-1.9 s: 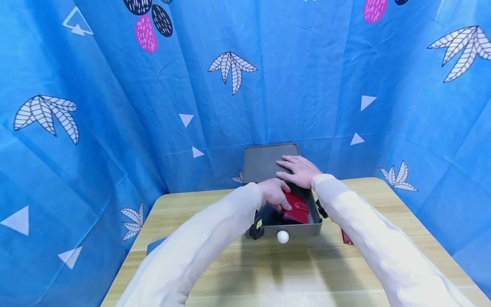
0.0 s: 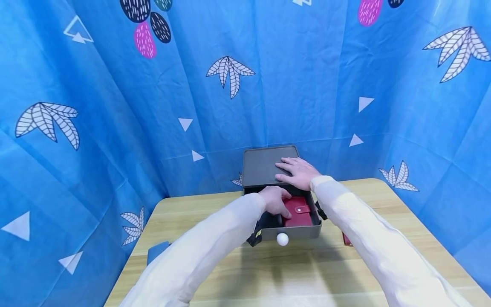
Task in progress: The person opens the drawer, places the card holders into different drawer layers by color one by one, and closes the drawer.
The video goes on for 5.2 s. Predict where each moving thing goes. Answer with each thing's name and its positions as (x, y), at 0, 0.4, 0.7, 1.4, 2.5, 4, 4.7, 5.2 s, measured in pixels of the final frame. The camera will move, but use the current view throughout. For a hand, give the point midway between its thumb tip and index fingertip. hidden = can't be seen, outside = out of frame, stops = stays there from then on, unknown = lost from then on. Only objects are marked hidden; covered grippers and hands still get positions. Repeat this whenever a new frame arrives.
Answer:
left hand: (289, 207) (282, 200) (275, 186) (261, 172) unknown

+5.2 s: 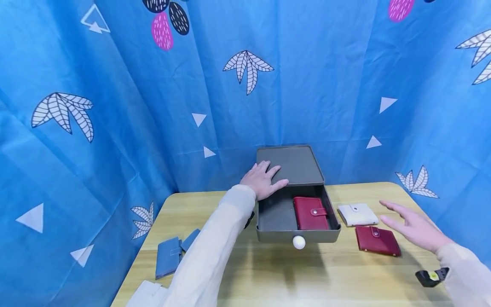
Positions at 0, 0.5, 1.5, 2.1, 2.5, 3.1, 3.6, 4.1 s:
red card holder: (378, 240) (377, 241) (372, 243) (363, 251) (358, 257) (360, 255) (365, 255) (368, 258)
right hand: (379, 210) (375, 233) (372, 244) (362, 252) (356, 257) (352, 249) (353, 248) (360, 246)

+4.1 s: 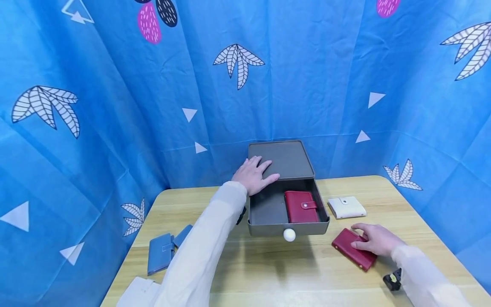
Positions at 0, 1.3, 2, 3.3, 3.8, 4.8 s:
red card holder: (354, 249) (352, 252) (345, 251) (349, 253) (348, 253) (347, 233)
right hand: (349, 238) (344, 243) (337, 245) (343, 248) (343, 249) (344, 230)

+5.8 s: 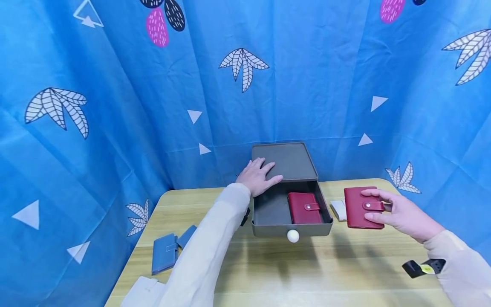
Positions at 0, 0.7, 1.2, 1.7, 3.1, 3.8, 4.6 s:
red card holder: (364, 207) (358, 194) (337, 190) (321, 193) (292, 206) (280, 208) (275, 212)
right hand: (362, 205) (357, 191) (336, 187) (320, 190) (290, 203) (278, 206) (273, 210)

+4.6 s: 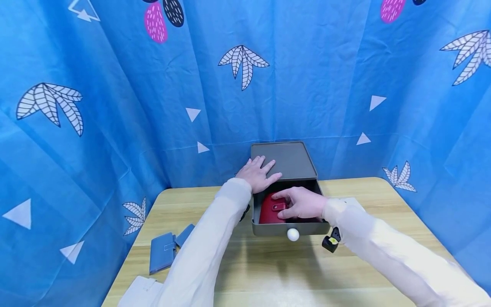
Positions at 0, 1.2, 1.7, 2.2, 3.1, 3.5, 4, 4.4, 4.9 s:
red card holder: (273, 210) (268, 211) (269, 211) (272, 211) (285, 199) stops
right hand: (271, 208) (267, 212) (268, 213) (274, 208) (286, 239) (287, 258) (283, 259) (286, 249) (287, 241)

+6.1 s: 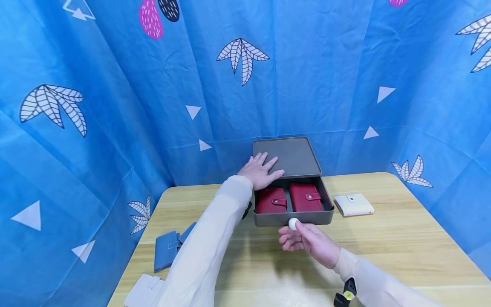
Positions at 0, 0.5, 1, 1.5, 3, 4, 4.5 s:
dark gray drawer with white knob: (293, 207) (290, 199) (288, 192) (288, 187) (288, 183) stops
right hand: (285, 229) (281, 217) (279, 206) (279, 197) (278, 189) (283, 207) (282, 203)

